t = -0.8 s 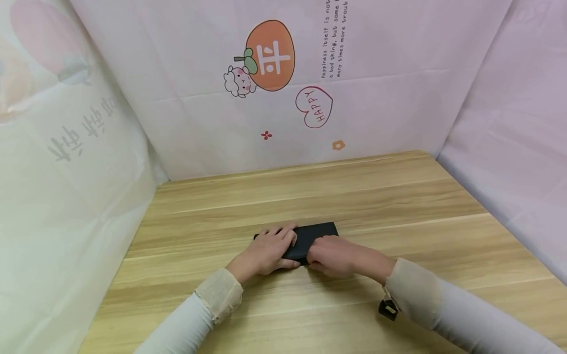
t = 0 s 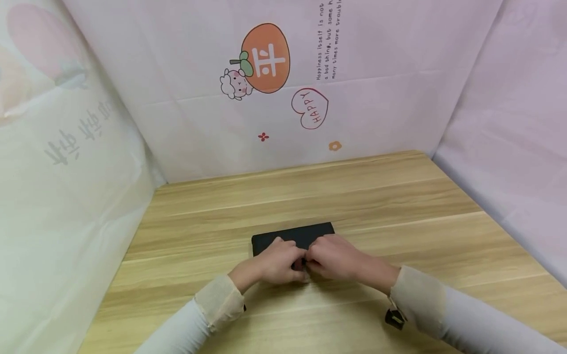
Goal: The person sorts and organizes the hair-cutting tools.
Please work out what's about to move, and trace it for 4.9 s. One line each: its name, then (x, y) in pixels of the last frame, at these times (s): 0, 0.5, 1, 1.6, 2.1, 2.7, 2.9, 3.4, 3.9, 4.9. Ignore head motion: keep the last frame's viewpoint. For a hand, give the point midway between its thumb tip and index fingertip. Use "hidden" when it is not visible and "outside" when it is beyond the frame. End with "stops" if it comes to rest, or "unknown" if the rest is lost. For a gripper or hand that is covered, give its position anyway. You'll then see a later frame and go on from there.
left hand: (312, 273) (314, 272) (313, 270) (309, 270) (292, 275) (263, 272) (259, 273) (252, 258) (253, 247) (256, 249)
right hand: (319, 266) (313, 250) (306, 245) stops

